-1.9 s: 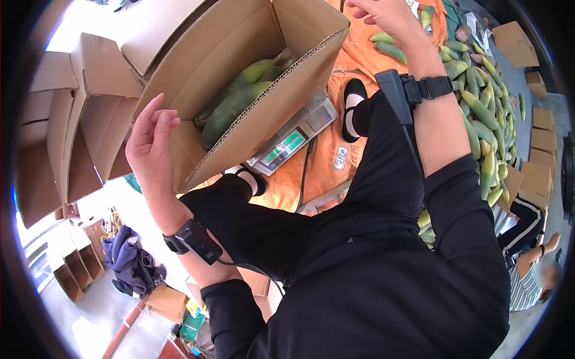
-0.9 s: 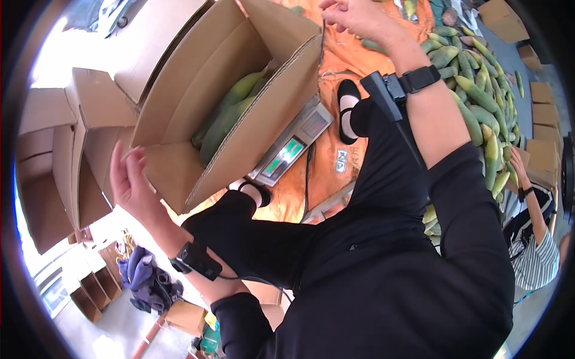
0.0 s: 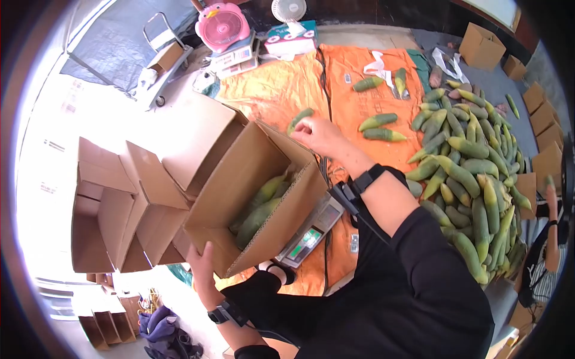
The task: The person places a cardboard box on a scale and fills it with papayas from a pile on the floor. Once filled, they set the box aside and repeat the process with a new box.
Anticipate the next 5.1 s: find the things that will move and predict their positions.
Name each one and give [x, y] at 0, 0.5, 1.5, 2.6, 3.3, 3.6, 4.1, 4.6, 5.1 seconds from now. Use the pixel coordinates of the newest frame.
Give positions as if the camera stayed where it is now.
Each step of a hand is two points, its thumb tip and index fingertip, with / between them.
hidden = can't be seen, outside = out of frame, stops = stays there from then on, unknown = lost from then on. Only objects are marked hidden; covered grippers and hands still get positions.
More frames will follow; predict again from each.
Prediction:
open cardboard box: [254, 197] [247, 202] [171, 288] outside outside outside outside outside outside
open cardboard box: [281, 358] [281, 358] [281, 358] [281, 358] outside outside outside outside outside
left hand: [206, 243]/[198, 235] [214, 251]/[214, 263] [173, 328]/[174, 328] outside outside outside outside outside outside
right hand: [293, 136]/[299, 134] [279, 148]/[295, 139] [188, 237]/[191, 230] [278, 356]/[280, 350] [276, 356]/[279, 347] [278, 356]/[280, 348] [277, 354]/[281, 345] [275, 358]/[281, 348] outside/[278, 348]

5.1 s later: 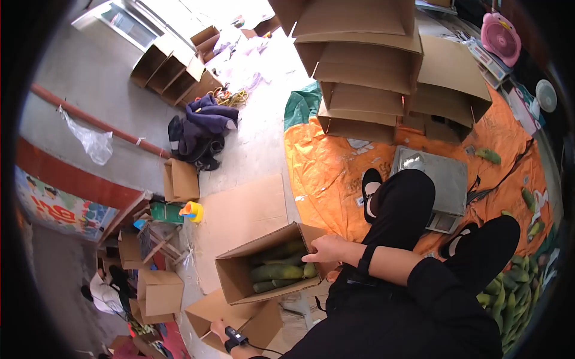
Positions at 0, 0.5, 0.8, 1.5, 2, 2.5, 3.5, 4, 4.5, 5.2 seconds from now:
open cardboard box: [271, 264] [293, 257] [293, 257] [293, 257] [264, 265] [278, 289] [273, 298] [274, 306] hidden hidden
open cardboard box: [235, 323] [171, 233] [295, 133] [443, 125] [464, 162] [459, 165] [461, 155] [451, 153] [449, 154] [450, 160]
left hand: [218, 316]/[220, 317] [187, 264]/[184, 257] [270, 205]/[277, 200] [329, 203]/[321, 193] [315, 243]/[310, 242] [325, 296]/[324, 293] [226, 294]/[220, 295] [217, 288]/[215, 284] [390, 141]/[397, 126] [452, 154]/[453, 148]
right hand: [304, 259]/[318, 252] [315, 213]/[312, 197] [364, 175]/[349, 156] [479, 174]/[482, 169] [483, 196]/[486, 188] [482, 198]/[484, 191] [478, 192]/[481, 187] [478, 190]/[482, 183] [481, 185]/[485, 181] [516, 251]/[514, 252]

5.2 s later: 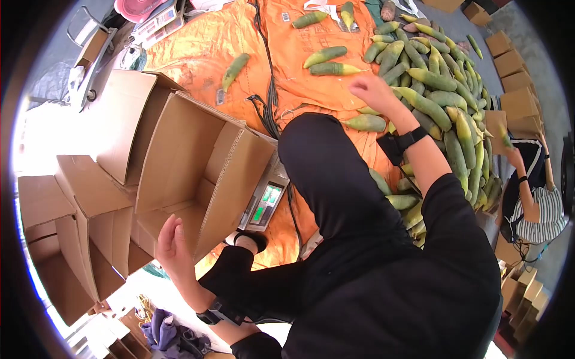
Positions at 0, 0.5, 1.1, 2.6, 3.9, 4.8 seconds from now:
green papaya: hidden hidden [379, 173] [221, 191] [234, 182] [225, 180]
green papaya: hidden hidden hidden hidden [413, 135] [187, 127]
left hand: [177, 227]/[173, 217] [178, 209]/[174, 200] [177, 207]/[173, 198] [201, 198]/[206, 196] [217, 223]/[214, 219] [178, 200]/[139, 179]
right hand: [352, 91]/[354, 90] [377, 197]/[382, 183] [383, 187]/[385, 171] [252, 109]/[240, 95] [408, 159]/[405, 138] [158, 83]/[176, 70]

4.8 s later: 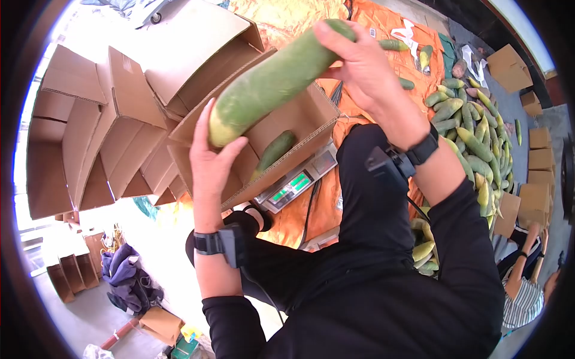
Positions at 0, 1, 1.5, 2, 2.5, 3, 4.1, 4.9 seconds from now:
green papaya: [277, 81] [256, 133] stops
green papaya: hidden hidden hidden [414, 197] [412, 43] [260, 111] hidden [247, 178]
green papaya: [468, 217] [468, 217] [468, 217] [468, 217] hidden hidden [468, 211] [434, 155]
left hand: [248, 139]/[215, 99] [237, 150]/[235, 154] [237, 151]/[226, 144] [235, 145]/[230, 134] [231, 134]/[215, 109] [242, 160]/[232, 126] [246, 156]/[245, 140] [233, 145]/[229, 125]
right hand: [320, 25]/[320, 26] [396, 205]/[401, 197] [386, 209]/[387, 198] [408, 197]/[415, 184] [461, 52]/[466, 39] [286, 76]/[286, 49] [459, 230]/[474, 227] [435, 188]/[444, 163]

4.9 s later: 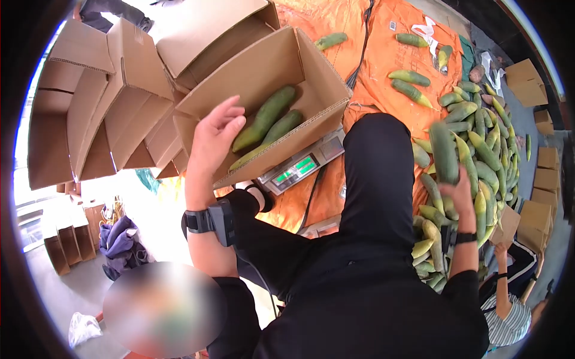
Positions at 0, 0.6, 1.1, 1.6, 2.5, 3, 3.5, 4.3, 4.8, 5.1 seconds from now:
green papaya: [444, 154] [247, 108] [255, 126] [276, 116] stops
green papaya: hidden hidden hidden [437, 217] [425, 226] [439, 171] [373, 26] [254, 91] [251, 105] [249, 100]
left hand: [240, 119]/[237, 99] [217, 143]/[214, 112] [237, 130]/[230, 125] [245, 123]/[238, 116] [239, 127]/[235, 114] [235, 124]/[231, 112] [236, 118]/[219, 89] [239, 135]/[224, 108] [233, 131]/[226, 110] [237, 130]/[229, 111]
right hand: [441, 188]/[453, 164] [274, 86]/[242, 79] [403, 95]/[403, 83] [436, 211]/[441, 207] [424, 236]/[428, 226] [445, 163]/[457, 145] [440, 15]/outside [302, 49]/[306, 33] [416, 65]/[414, 53] [425, 181]/[428, 170]

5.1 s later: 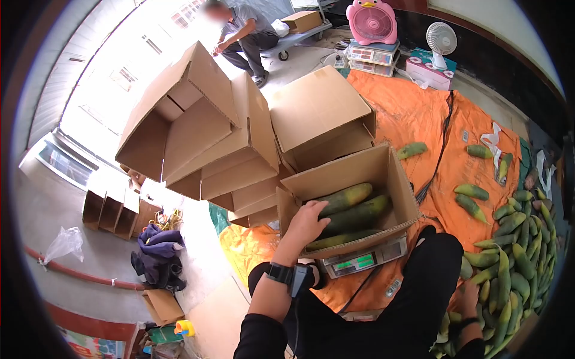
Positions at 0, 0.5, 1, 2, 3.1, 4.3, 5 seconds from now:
green papaya: hidden hidden hidden [453, 185] [349, 227] [351, 233] [351, 233]
green papaya: hidden hidden hidden hidden hidden [433, 322] [469, 261]
right hand: [461, 291]/[466, 281] [441, 328]/[451, 322] [446, 326]/[452, 321] [464, 201]/[465, 183] [405, 180]/[404, 169] [434, 331]/[437, 322] [470, 261]/[475, 250]

